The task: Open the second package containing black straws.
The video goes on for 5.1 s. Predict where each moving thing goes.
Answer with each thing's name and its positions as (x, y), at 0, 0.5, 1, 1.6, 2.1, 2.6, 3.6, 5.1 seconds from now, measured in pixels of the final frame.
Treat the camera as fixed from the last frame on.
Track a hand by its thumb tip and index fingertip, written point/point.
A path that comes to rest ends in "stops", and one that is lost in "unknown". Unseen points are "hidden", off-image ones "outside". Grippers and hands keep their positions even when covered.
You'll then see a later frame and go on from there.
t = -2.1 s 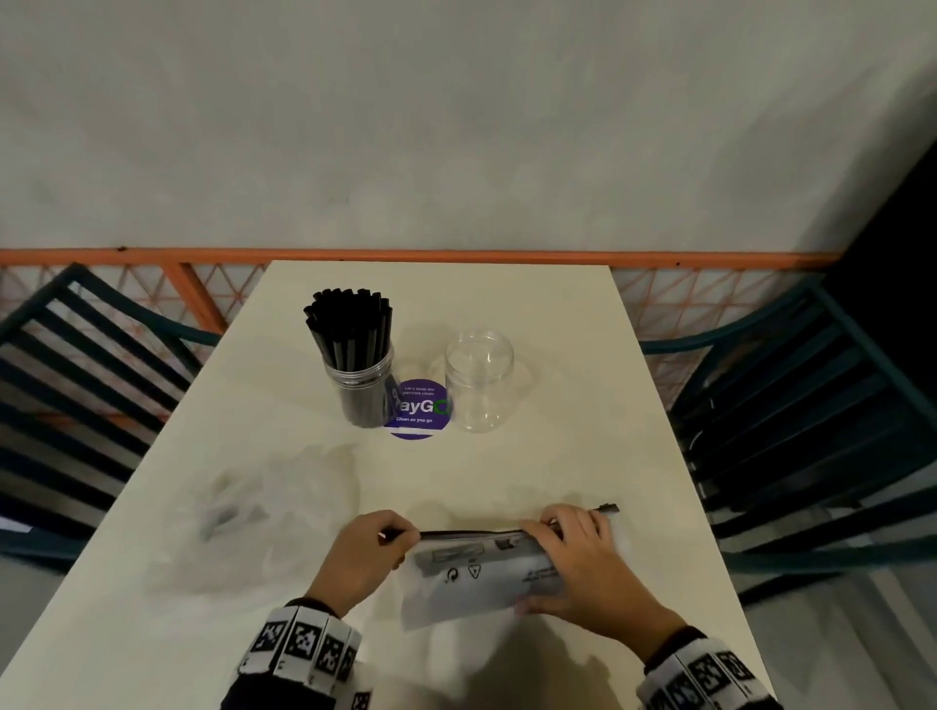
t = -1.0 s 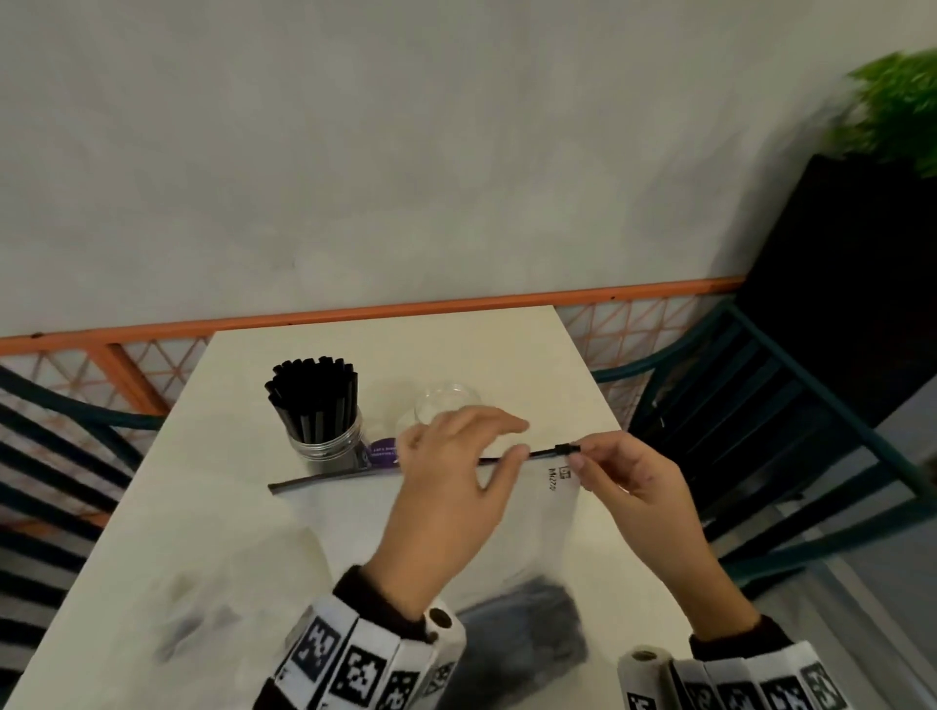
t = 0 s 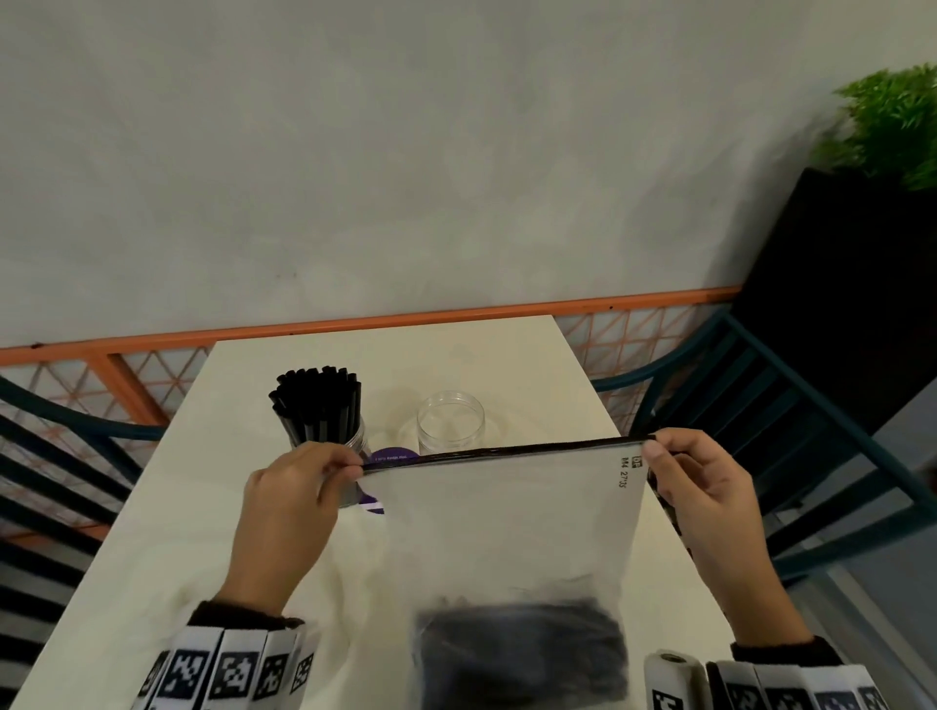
frosted plastic zip bag: (512, 564) (501, 570) (498, 584) (491, 590) (489, 591) (477, 559) (470, 548) (460, 528)
bundle of thin black straws: (520, 654) (508, 629) (505, 621) (498, 619) (488, 627) (485, 627) (476, 616) (459, 592)
left hand: (351, 474)/(358, 469) (521, 485)/(533, 468) (522, 502)/(505, 484) (501, 511)/(498, 490) (455, 533)/(488, 523) (414, 491)/(416, 458) (384, 510)/(393, 510) (372, 499)/(398, 498)
right hand: (647, 446)/(640, 449) (620, 478)/(606, 473) (544, 509)/(546, 505) (536, 504)/(530, 489) (553, 494)/(534, 468) (531, 474)/(533, 457) (552, 483)/(547, 476) (536, 496)/(534, 482)

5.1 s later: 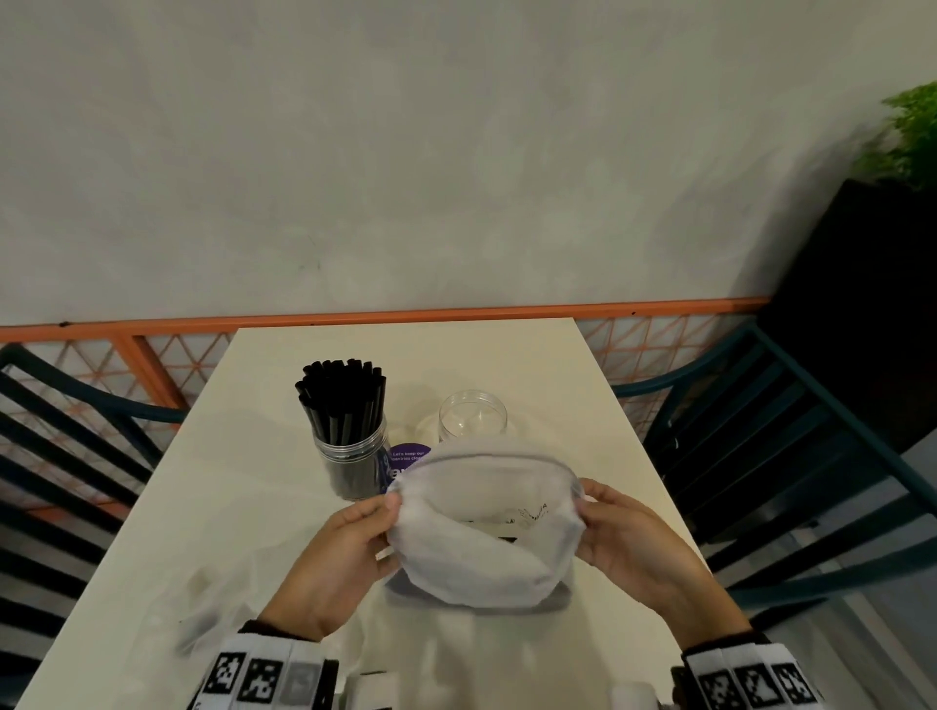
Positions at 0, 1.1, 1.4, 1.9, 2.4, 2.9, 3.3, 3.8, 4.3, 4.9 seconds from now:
frosted plastic zip bag: (485, 530) (470, 560) (490, 565) (485, 564) (489, 558) (475, 563) (483, 576) (492, 598) (483, 586) (487, 601)
bundle of thin black straws: (483, 594) (477, 617) (492, 614) (486, 605) (486, 572) (476, 567) (489, 560) (491, 628) (483, 588) (487, 596)
left hand: (398, 495)/(424, 496) (389, 545)/(372, 543) (389, 547)/(404, 539) (395, 549)/(418, 514) (431, 542)/(425, 540) (410, 544)/(398, 572) (395, 538)/(418, 538) (405, 567)/(387, 554) (391, 550)/(398, 569) (415, 585)/(407, 592)
right hand: (563, 502)/(561, 488) (558, 535)/(572, 531) (568, 538)/(590, 524) (580, 545)/(601, 522) (542, 545)/(555, 531) (554, 533)/(554, 535) (572, 548)/(548, 543) (573, 555)/(581, 545) (569, 563)/(593, 559) (560, 578)/(584, 573)

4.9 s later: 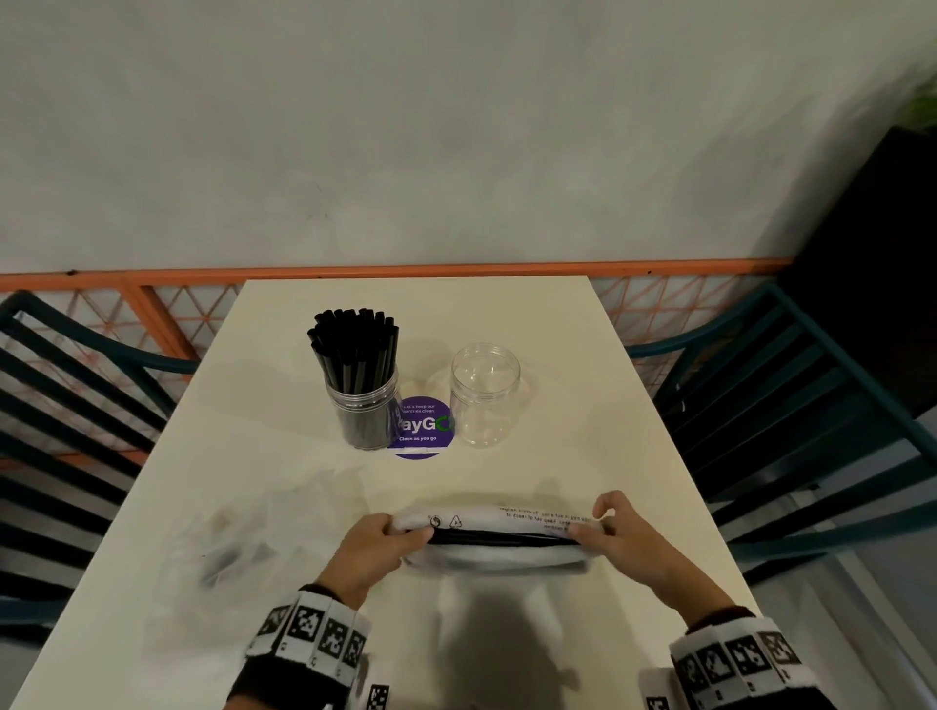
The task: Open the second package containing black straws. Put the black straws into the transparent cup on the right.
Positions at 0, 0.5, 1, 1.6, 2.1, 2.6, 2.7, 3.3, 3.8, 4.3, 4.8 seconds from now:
frosted plastic zip bag: (498, 543) (495, 532) (489, 539) (496, 529) (475, 513) (483, 514) (485, 513) (489, 516) (491, 515) (487, 522) (476, 541)
bundle of thin black straws: (498, 539) (493, 523) (489, 533) (456, 519) (510, 501) (523, 493) (526, 492) (520, 493) (528, 490) (524, 483) (503, 493)
left hand: (428, 527)/(421, 533) (411, 516)/(442, 512) (418, 542)/(429, 485) (444, 518)/(468, 456) (419, 481)/(428, 453) (409, 460)/(419, 485) (412, 463)/(423, 479) (432, 472)/(444, 482) (466, 495)/(458, 457) (453, 472)/(467, 457) (431, 464)/(450, 460)
right hand: (569, 525)/(593, 521) (571, 519)/(549, 504) (565, 537)/(550, 495) (436, 526)/(442, 472) (482, 497)/(482, 478) (502, 492)/(508, 469) (505, 485)/(509, 465) (487, 506)/(490, 468) (503, 505)/(504, 457) (488, 503)/(507, 451) (480, 527)/(501, 465)

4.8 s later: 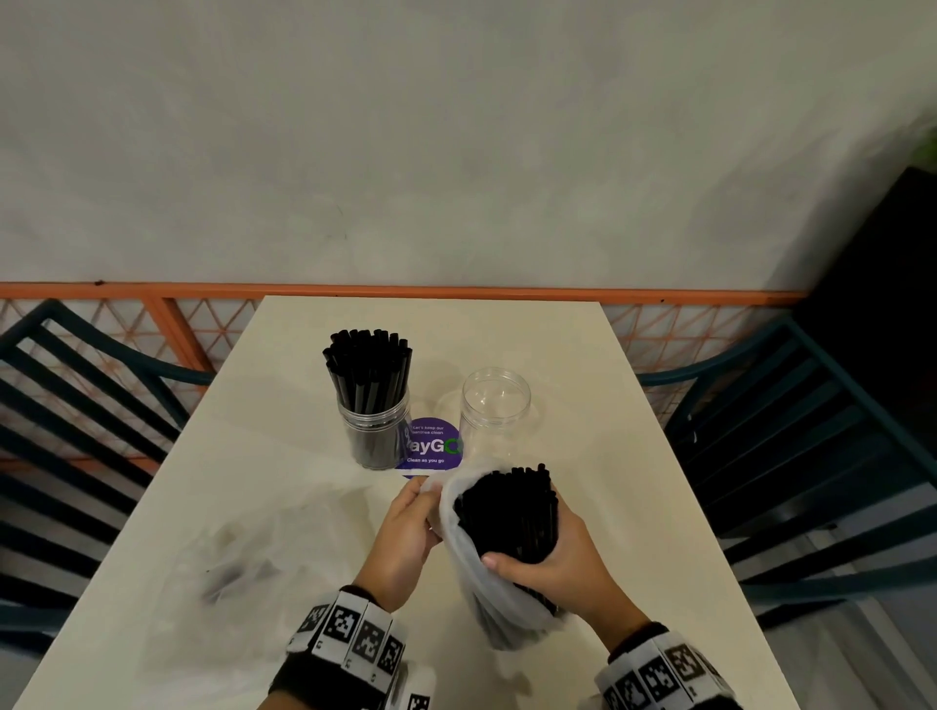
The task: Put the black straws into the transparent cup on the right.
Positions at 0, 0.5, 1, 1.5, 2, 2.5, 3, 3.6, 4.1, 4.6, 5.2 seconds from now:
frosted plastic zip bag: (482, 571) (464, 561) (475, 560) (499, 544) (508, 528) (504, 531) (515, 554) (538, 538) (533, 538) (530, 544) (641, 362)
bundle of thin black straws: (511, 523) (500, 518) (490, 504) (509, 480) (488, 460) (485, 456) (495, 464) (517, 469) (524, 462) (531, 456) (562, 377)
left hand: (440, 489)/(459, 486) (445, 474)/(464, 471) (430, 463)/(440, 459) (442, 498)/(456, 458) (483, 524)/(449, 499) (503, 540)/(471, 517) (533, 547)/(459, 437) (577, 494)/(515, 391) (543, 471)/(537, 442) (547, 462)/(562, 441) (547, 396)/(521, 333)
right hand: (487, 557)/(510, 494) (473, 560)/(493, 486) (499, 602)/(528, 483) (518, 552)/(558, 516) (542, 523)/(553, 503) (523, 541)/(534, 499) (544, 533)/(536, 507) (539, 533)/(533, 513) (538, 537)/(524, 502) (545, 530)/(533, 526) (643, 380)/(640, 350)

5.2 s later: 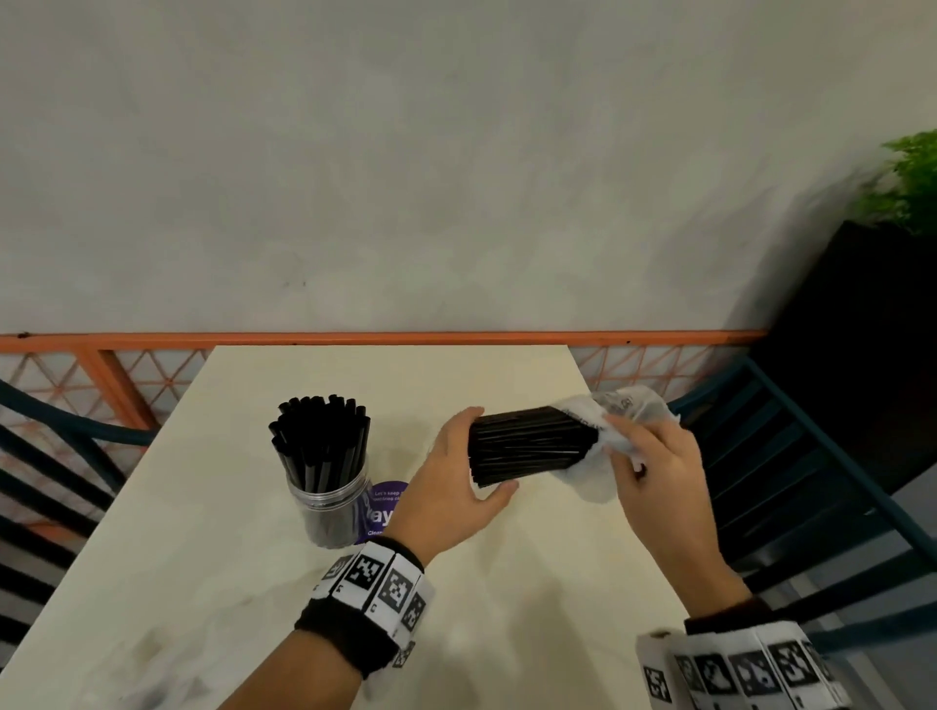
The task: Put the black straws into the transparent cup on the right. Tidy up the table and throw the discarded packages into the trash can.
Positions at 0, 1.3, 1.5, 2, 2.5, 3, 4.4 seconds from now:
frosted plastic zip bag: (612, 435) (488, 386) (517, 326) (503, 478) (445, 640) outside (211, 701)
bundle of thin black straws: (531, 444) (468, 457) (480, 437) stops
left hand: (515, 477)/(485, 406) (507, 466)/(452, 420) (499, 467)/(447, 415) (465, 490)/(465, 468) (328, 672)/(326, 664) outside outside
right hand: (615, 454)/(611, 422) (512, 440)/(483, 418) (524, 385)/(503, 359) (519, 552)/(535, 466) (548, 606)/(553, 615) outside/(457, 707) outside

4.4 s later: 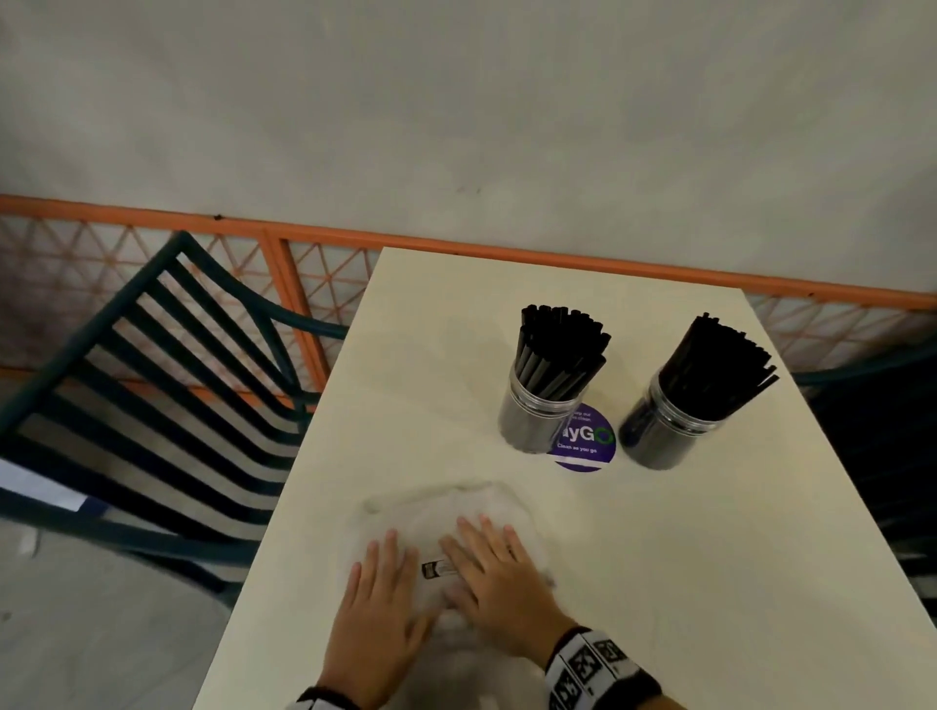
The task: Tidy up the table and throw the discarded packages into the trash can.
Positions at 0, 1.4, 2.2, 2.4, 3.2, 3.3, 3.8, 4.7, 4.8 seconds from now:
frosted plastic zip bag: (444, 556) (514, 463) (514, 463) (514, 463) (514, 463) (514, 463) (514, 463) hidden hidden
bundle of thin black straws: (703, 384) (695, 361) (712, 354) (712, 356) (716, 354) (713, 355) (713, 354) (714, 365) (714, 365)
left hand: (430, 598)/(408, 567) (748, 391)/(676, 316) (758, 390)/(704, 314) (757, 383)/(708, 324) (763, 395)/(691, 301) (763, 389)/(695, 309) (758, 383)/(686, 317) (607, 378)/(520, 310) (609, 381)/(532, 304)
right hand: (450, 581)/(452, 579) (694, 401)/(714, 323) (695, 369)/(728, 312) (695, 372)/(718, 325) (694, 397)/(737, 318) (686, 382)/(724, 313) (695, 381)/(728, 318) (551, 390)/(599, 302) (541, 390)/(580, 300)

